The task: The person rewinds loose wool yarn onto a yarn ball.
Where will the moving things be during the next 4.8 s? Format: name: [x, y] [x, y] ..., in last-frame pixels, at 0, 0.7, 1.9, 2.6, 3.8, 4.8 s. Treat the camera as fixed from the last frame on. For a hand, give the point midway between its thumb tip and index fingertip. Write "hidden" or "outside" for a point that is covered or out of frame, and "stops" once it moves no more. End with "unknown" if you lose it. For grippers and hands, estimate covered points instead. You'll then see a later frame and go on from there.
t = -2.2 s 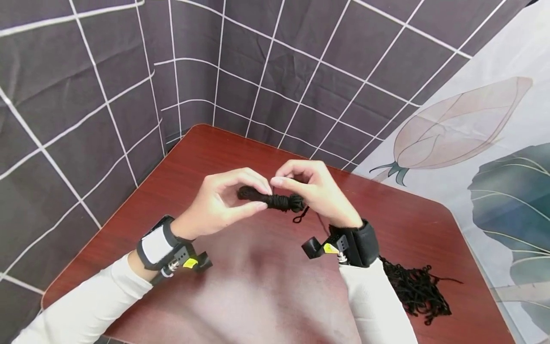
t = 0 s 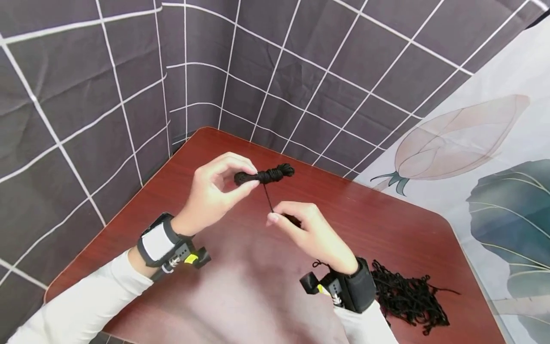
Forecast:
black wound yarn bundle: [265, 176] [273, 185] [268, 188] [267, 175] [283, 213] [290, 215]
left hand: [259, 181] [265, 189] [265, 190] [261, 179] [274, 208] [276, 211]
right hand: [272, 221] [276, 205] [276, 209] [266, 219] [285, 186] [283, 193]

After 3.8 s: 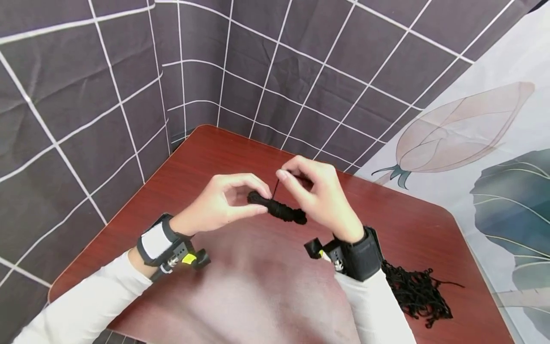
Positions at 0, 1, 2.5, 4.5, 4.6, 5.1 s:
right hand: [280, 181] [277, 189] [285, 196] unknown

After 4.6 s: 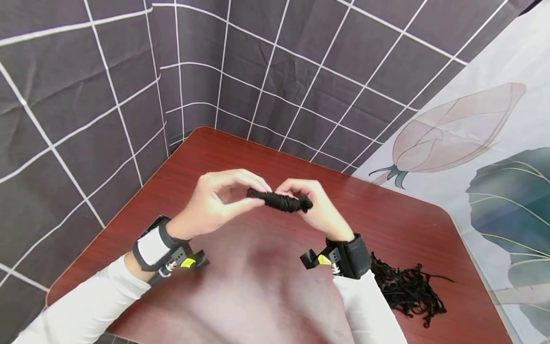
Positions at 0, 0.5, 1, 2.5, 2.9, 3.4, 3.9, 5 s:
black wound yarn bundle: [279, 201] [274, 201] [278, 202] [278, 214] [278, 192] [283, 216] [272, 191] [272, 196]
loose tangled black yarn: [407, 290] [414, 288] [402, 287] [334, 284] [375, 277] [334, 288] [374, 281] [388, 283]
left hand: [265, 198] [269, 197] [269, 204] [273, 213] [268, 198] [271, 213] [263, 196] [267, 197]
right hand: [277, 199] [283, 215] [281, 201] [285, 197] [263, 210] [280, 190] [258, 226] [272, 213]

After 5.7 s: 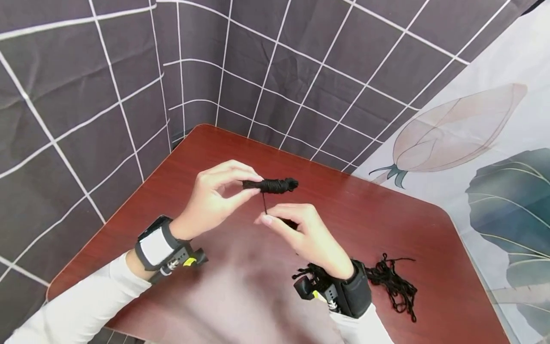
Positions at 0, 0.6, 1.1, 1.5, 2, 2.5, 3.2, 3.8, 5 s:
black wound yarn bundle: [271, 185] [283, 203] [287, 215] [276, 183] [278, 199] [281, 200] [282, 215] [266, 181] [278, 210]
loose tangled black yarn: [376, 277] [378, 278] [337, 284] [379, 277] [339, 288] [329, 280] [338, 284] [382, 277] [337, 284]
left hand: [264, 191] [269, 204] [274, 207] [264, 183] [271, 198] [270, 205] [275, 215] [263, 188] [268, 211]
right hand: [264, 221] [270, 207] [289, 193] [271, 213] [290, 197] [276, 203] [293, 195] [278, 218] [290, 199]

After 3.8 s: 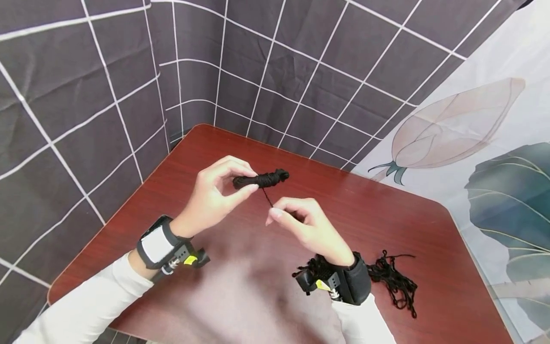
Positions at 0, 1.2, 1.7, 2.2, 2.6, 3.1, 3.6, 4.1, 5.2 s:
black wound yarn bundle: [262, 180] [274, 208] [263, 183] [275, 207] [266, 188] [268, 198] [266, 197] [259, 183] [261, 186]
loose tangled black yarn: [378, 273] [334, 282] [379, 271] [329, 280] [382, 272] [325, 281] [327, 273] [371, 271] [374, 270]
left hand: [259, 186] [264, 209] [257, 188] [263, 207] [256, 193] [256, 198] [255, 199] [250, 188] [253, 191]
right hand: [275, 216] [286, 197] [272, 221] [280, 199] [273, 219] [276, 203] [275, 208] [267, 211] [267, 211]

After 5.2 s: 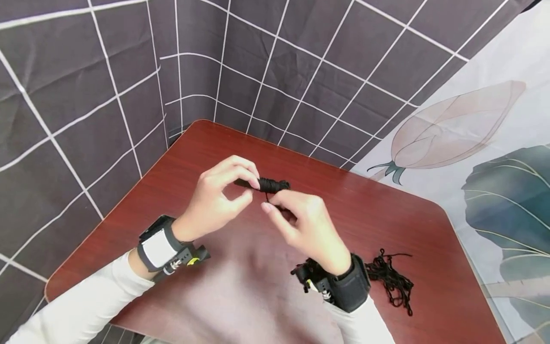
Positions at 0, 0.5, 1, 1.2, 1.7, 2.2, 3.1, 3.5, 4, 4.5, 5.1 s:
black wound yarn bundle: [265, 184] [271, 192] [265, 185] [276, 201] [264, 177] [274, 193] [269, 181] [274, 199] [274, 190] [280, 203] [269, 183]
loose tangled black yarn: [376, 270] [374, 272] [386, 273] [330, 275] [377, 271] [326, 276] [379, 272] [331, 273] [381, 272] [335, 278] [381, 272]
left hand: [256, 189] [259, 194] [260, 185] [265, 199] [258, 180] [264, 194] [260, 185] [266, 198] [263, 192] [270, 201] [261, 185]
right hand: [270, 210] [280, 194] [275, 200] [282, 187] [267, 217] [280, 194] [279, 207] [284, 209] [282, 214] [289, 194] [280, 224]

